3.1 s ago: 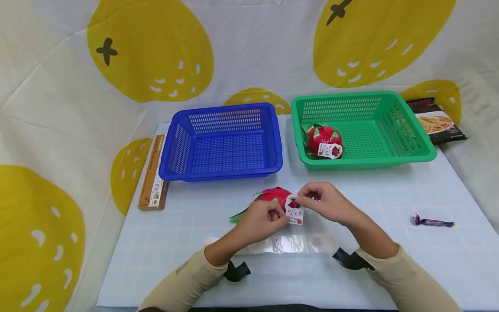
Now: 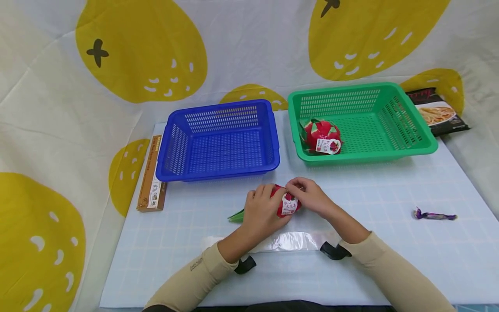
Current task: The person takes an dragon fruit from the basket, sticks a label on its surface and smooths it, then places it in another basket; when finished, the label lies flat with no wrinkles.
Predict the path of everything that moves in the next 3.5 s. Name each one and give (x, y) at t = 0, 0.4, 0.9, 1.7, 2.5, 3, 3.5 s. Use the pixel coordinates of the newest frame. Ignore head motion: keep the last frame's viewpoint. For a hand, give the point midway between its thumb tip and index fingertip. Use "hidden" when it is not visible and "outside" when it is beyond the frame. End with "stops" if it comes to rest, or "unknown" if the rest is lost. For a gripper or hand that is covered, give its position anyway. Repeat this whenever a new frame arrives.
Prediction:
red dragon fruit with green leaves: (278, 202) (271, 204) (280, 209) (389, 114) (369, 127) (364, 129) (360, 133)
white and red sticker label: (289, 205) (287, 202) (326, 174) (397, 123) (371, 128) (367, 131) (364, 135)
left hand: (288, 204) (266, 201) (264, 185) (299, 165) (304, 153) stops
right hand: (286, 187) (272, 203) (283, 213) (389, 107) (372, 114) (365, 119) (363, 122)

